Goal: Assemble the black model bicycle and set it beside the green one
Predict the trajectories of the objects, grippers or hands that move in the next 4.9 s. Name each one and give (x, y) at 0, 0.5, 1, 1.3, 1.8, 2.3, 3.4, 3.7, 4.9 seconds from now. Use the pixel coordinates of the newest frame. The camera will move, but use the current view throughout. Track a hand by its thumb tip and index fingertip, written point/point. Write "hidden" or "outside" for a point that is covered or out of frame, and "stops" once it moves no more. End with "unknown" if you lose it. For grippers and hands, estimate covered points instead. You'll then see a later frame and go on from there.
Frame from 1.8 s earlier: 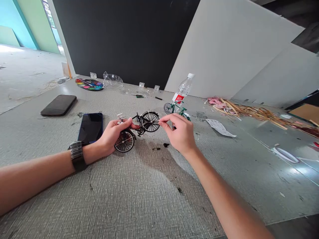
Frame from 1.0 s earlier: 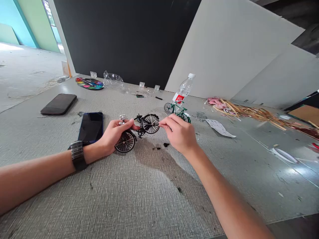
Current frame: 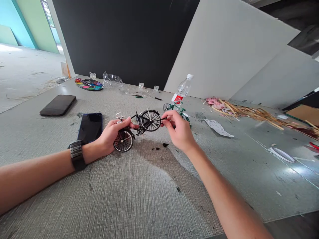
right hand: (164, 120)/(162, 119) (158, 122)/(159, 119) (159, 123)/(158, 123) (159, 125)/(157, 124) (157, 124)/(162, 126) (159, 125)/(163, 125) (159, 121)/(159, 122) (157, 122)/(158, 123) (156, 124)/(155, 122)

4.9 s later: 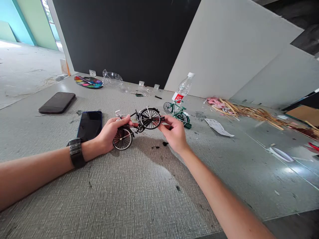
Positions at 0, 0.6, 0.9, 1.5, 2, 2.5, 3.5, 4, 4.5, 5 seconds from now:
right hand: (156, 123)/(155, 120) (154, 123)/(154, 122) (155, 124)/(156, 121) (173, 110)/(162, 115) (156, 125)/(155, 128) (152, 129)/(148, 130) (151, 131)/(144, 132) (151, 130)/(144, 131) (164, 119)/(155, 116) (158, 122)/(150, 119)

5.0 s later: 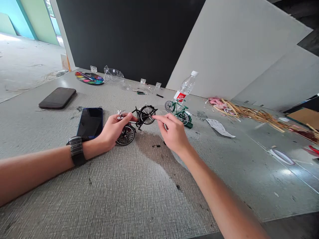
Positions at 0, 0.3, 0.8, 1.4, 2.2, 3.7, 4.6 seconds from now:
small black screwdriver: (165, 126) hidden hidden hidden hidden hidden (136, 146)
left hand: (133, 113)/(137, 120) (134, 115)/(137, 119) (137, 119)/(141, 120) (137, 118)/(140, 120) (136, 118)/(138, 124) (135, 116)/(136, 121) (129, 113)/(131, 117)
right hand: (160, 121)/(151, 117) (158, 119)/(152, 116) (158, 119)/(154, 115) (158, 119)/(153, 116) (158, 121)/(153, 118) (154, 124)/(149, 123) (127, 153)/(131, 147)

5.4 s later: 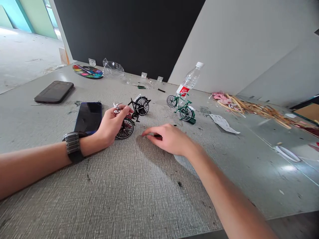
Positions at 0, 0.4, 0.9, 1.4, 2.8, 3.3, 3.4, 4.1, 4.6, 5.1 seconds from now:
black model bicycle: (133, 114) (134, 115) (134, 115) (134, 116) (138, 121) (140, 123) stops
small black screwdriver: (157, 136) (159, 130) (154, 134) (154, 133) (172, 118) stops
left hand: (130, 107)/(132, 112) (131, 108)/(133, 113) (131, 108)/(133, 113) (131, 108)/(133, 114) (137, 113)/(138, 119) (140, 116)/(142, 123) (140, 116)/(142, 123) (139, 116)/(141, 123) (140, 117)/(140, 125) (141, 119)/(143, 124)
right hand: (150, 136)/(143, 136) (153, 129)/(146, 128) (148, 133)/(145, 130) (148, 133)/(145, 130) (164, 114)/(161, 113) stops

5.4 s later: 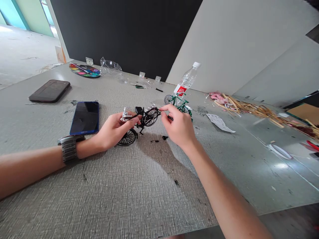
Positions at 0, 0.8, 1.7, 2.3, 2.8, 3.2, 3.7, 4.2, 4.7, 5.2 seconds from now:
black model bicycle: (139, 123) (139, 124) (139, 119) (135, 139) (136, 140) (132, 143) stops
small black screwdriver: (169, 118) (171, 117) (168, 111) (158, 119) (167, 119) (166, 124) (160, 133) (162, 134) stops
left hand: (139, 118)/(140, 123) (139, 118)/(140, 124) (131, 107)/(141, 114) (141, 119)/(143, 120) (141, 121)/(141, 115) (139, 121)/(139, 118) stops
right hand: (164, 114)/(160, 113) (163, 110)/(163, 114) (161, 108)/(164, 118) (149, 116)/(153, 127) (159, 114)/(159, 119) (156, 125)/(153, 127) (155, 138)/(151, 139) (158, 140)/(150, 139) (158, 141)/(150, 142) (159, 141)/(151, 142)

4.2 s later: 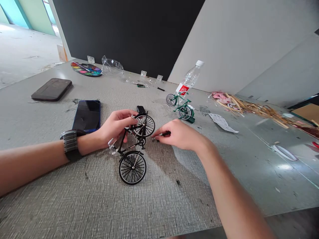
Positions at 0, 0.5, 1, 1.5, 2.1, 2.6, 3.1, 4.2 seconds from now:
small black screwdriver: (164, 133) (163, 135) (163, 136) (163, 136) (162, 135) (174, 119) (164, 126) (162, 127)
right hand: (160, 139)/(152, 139) (159, 140)/(152, 141) (161, 141)/(153, 141) (162, 140)/(153, 142) (162, 140)/(153, 142) (166, 116)/(158, 115) (155, 124)/(148, 124) (154, 126)/(146, 126)

